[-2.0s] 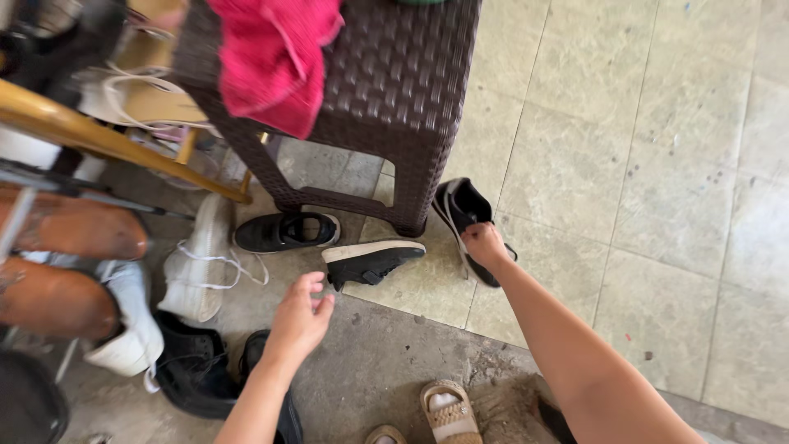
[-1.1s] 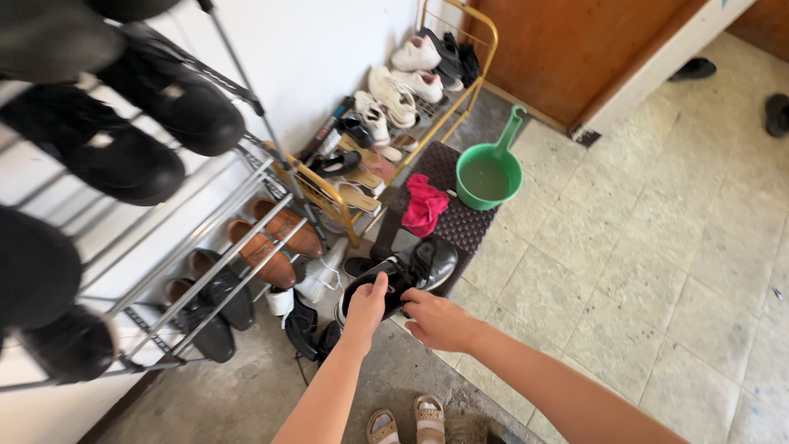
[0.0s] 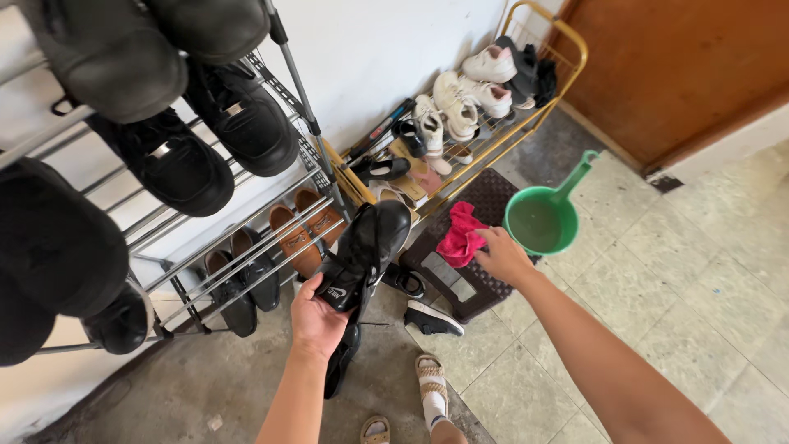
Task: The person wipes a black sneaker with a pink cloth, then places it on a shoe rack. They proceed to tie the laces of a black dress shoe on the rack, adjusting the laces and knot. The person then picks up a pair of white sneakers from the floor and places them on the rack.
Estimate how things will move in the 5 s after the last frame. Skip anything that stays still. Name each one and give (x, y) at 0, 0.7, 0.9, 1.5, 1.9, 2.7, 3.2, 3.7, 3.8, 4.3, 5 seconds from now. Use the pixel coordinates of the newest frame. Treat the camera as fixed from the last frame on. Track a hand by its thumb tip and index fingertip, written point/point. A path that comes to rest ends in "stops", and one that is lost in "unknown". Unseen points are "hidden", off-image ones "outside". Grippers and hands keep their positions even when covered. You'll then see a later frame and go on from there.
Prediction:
black sneaker with white swoosh: (361, 257) (340, 249) (338, 246) (200, 347) outside outside outside outside outside outside outside
pink cloth: (461, 236) (453, 238) (432, 210) (147, 317) outside outside outside hidden outside hidden hidden
left hand: (318, 276)/(339, 265) (299, 273)/(322, 258) (300, 276)/(317, 260) (169, 355)/(197, 313) outside outside outside outside outside outside outside
right hand: (475, 252)/(475, 229) (458, 244)/(465, 233) (437, 209)/(445, 189) (232, 335)/(207, 320) (136, 296)/(144, 264) outside (89, 340)/(123, 308) outside outside outside outside

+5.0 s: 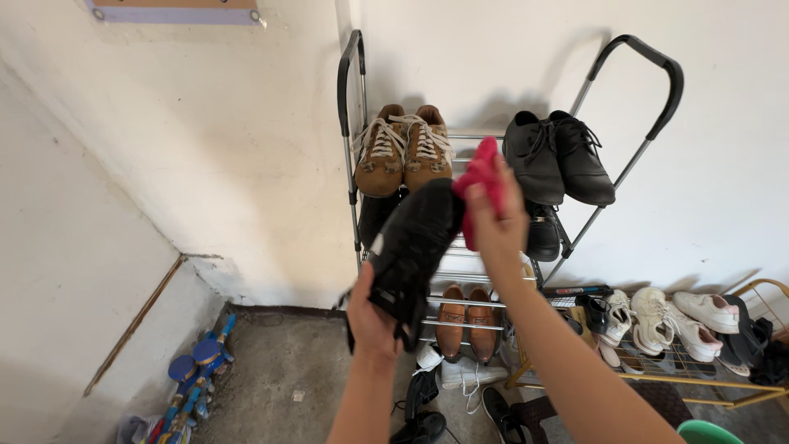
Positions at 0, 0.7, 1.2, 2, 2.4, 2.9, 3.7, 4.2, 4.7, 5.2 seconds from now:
black sneaker with white swoosh: (411, 253) (331, 240) (308, 254) (323, 268) (373, 297) (461, 292) (497, 288) (490, 278) (503, 281) (521, 291)
pink cloth: (481, 187) (335, 256) (326, 291) (332, 297) (414, 227) (534, 232) (549, 233) (577, 306) (557, 283) (605, 252)
left hand: (367, 265)/(393, 246) (289, 255)/(328, 239) (251, 257)/(303, 241) (262, 275)/(325, 259) (328, 271)/(372, 265) (442, 298)/(451, 295) (477, 287)/(489, 283) (439, 264)/(473, 262) (459, 271)/(497, 269) (463, 276)/(508, 273)
right hand: (474, 194)/(478, 172) (322, 295)/(321, 255) (319, 316)/(323, 287) (315, 333)/(320, 297) (395, 250)/(411, 219) (516, 246)/(526, 225) (542, 245)/(549, 220) (590, 293)/(585, 288) (556, 324)/(546, 285) (602, 260)/(610, 234)

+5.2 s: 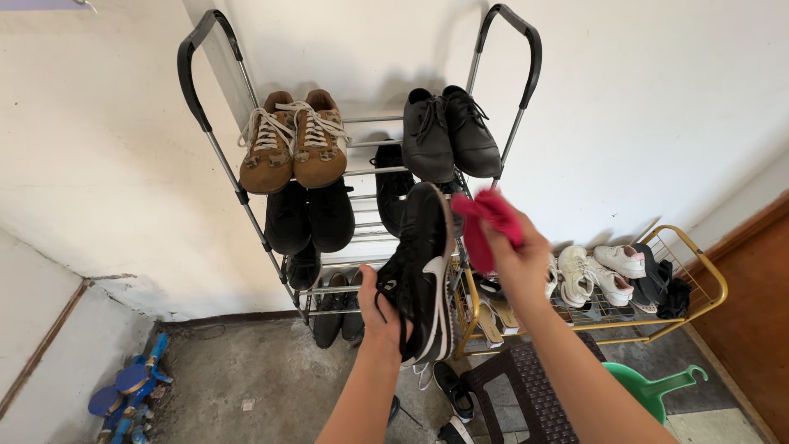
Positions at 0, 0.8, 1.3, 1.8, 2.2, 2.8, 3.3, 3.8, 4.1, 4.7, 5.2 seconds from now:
black sneaker with white swoosh: (420, 271) (420, 272) (385, 262) (346, 273) (327, 277) (332, 257) (345, 279) (387, 343) (409, 340) (508, 406) (555, 418)
pink cloth: (486, 224) (448, 210) (466, 250) (425, 222) (387, 235) (411, 251) (410, 250) (441, 251) (444, 346) (608, 373) (603, 434)
left hand: (362, 264)/(408, 256) (371, 258)/(419, 253) (346, 263)/(384, 255) (350, 267)/(386, 266) (326, 268)/(379, 261) (357, 256)/(362, 263) (339, 239)/(321, 250) (409, 271)/(404, 289) (433, 267)/(429, 292) (564, 367)/(538, 373) (604, 377)/(579, 388)
right hand: (482, 233)/(490, 206) (434, 237)/(440, 201) (464, 212)/(445, 211) (404, 223)/(415, 207) (378, 242)/(379, 222) (411, 276)/(409, 245) (403, 251)/(420, 230) (437, 254)/(441, 234) (434, 359)/(441, 339) (614, 366)/(631, 363) (612, 417)/(624, 412)

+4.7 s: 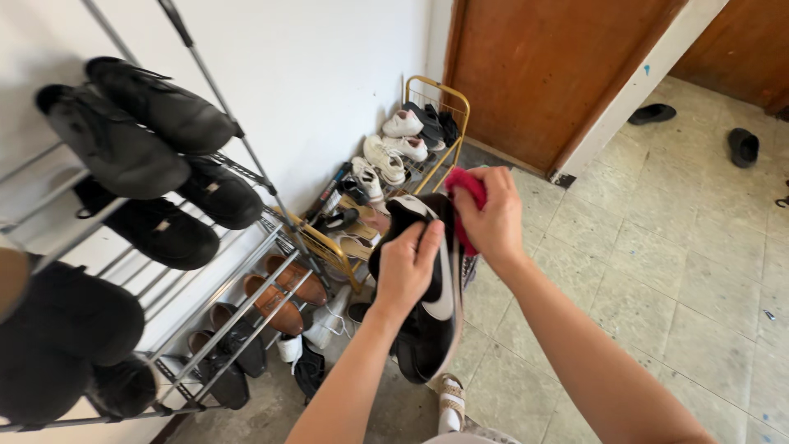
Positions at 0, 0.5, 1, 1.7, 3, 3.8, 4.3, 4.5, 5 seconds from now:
black sneaker with white swoosh: (430, 290) (463, 262) (440, 255) (439, 213) (433, 223) (439, 223) (402, 226) (406, 209) (425, 191)
pink cloth: (464, 200) (493, 240) (473, 278) (474, 261) (462, 214) (473, 221) (424, 252) (409, 242) (478, 171)
left hand: (437, 225)/(428, 246) (464, 205)/(458, 227) (443, 194)/(439, 217) (441, 171)/(444, 195) (436, 188)/(434, 205) (450, 194)/(448, 207) (424, 223)/(404, 217) (417, 208)/(396, 201) (415, 217)/(386, 226)
right hand: (462, 191)/(469, 178) (488, 224)/(491, 214) (469, 273)/(468, 265) (483, 239)/(480, 235) (463, 208)/(464, 213) (478, 209)/(476, 208) (416, 248)/(428, 237) (402, 246)/(414, 232) (483, 155)/(492, 151)

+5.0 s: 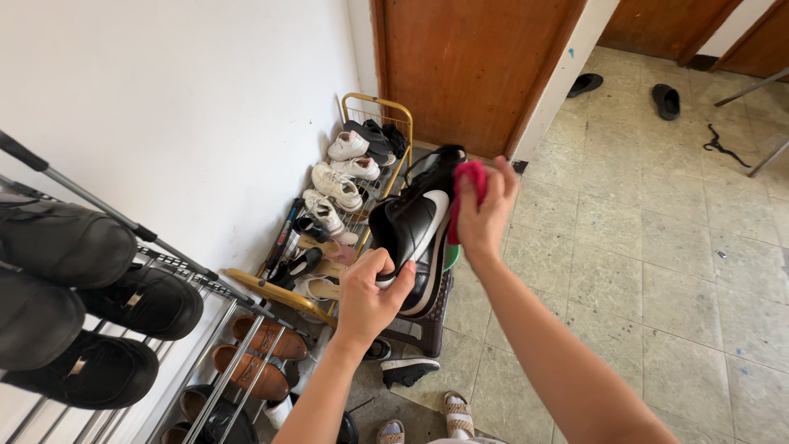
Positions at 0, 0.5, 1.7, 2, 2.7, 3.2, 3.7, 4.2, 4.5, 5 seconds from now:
black sneaker with white swoosh: (417, 234) (399, 250) (416, 249) (420, 246) (411, 232) (404, 225) (395, 218) (385, 236) (393, 254) (395, 254)
pink cloth: (466, 194) (418, 251) (446, 228) (452, 249) (454, 243) (442, 251) (452, 240) (403, 293) (446, 223) (481, 217)
left hand: (412, 265)/(383, 282) (382, 235)/(373, 262) (421, 260)/(412, 279) (444, 291)/(419, 301) (397, 264)/(398, 253) (403, 254)/(404, 248) (353, 225)/(389, 204) (317, 227)/(380, 207) (348, 232)/(404, 214) (412, 268)/(424, 264)
right hand: (468, 177)/(476, 170) (414, 262)/(413, 240) (448, 222)/(447, 210) (430, 266)/(441, 245) (426, 261)/(448, 235) (419, 273)/(441, 238) (461, 244)/(457, 218) (423, 310)/(401, 282) (424, 246)/(417, 219) (498, 192)/(481, 188)

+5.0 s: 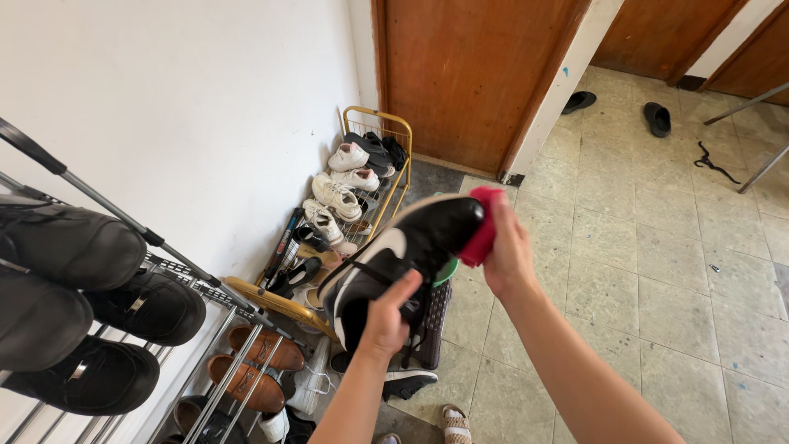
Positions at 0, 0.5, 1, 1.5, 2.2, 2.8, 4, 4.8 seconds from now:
black sneaker with white swoosh: (397, 259) (395, 259) (401, 230) (416, 246) (416, 249) (427, 242) (435, 244) (434, 258)
pink cloth: (482, 223) (478, 188) (437, 236) (467, 189) (475, 224) (488, 230) (479, 262) (502, 196)
left hand: (415, 272)/(426, 269) (405, 253)/(423, 249) (340, 235)/(390, 219) (350, 243)/(402, 231) (350, 241)/(394, 229) (360, 232)/(403, 218) (363, 228)/(409, 217) (397, 235)/(438, 225)
right hand: (499, 199)/(482, 195) (468, 197)/(472, 182) (435, 278)/(425, 253) (458, 197)/(469, 183) (466, 213)/(467, 206) (488, 213)/(485, 210) (485, 244)/(477, 240) (494, 207)/(500, 179)

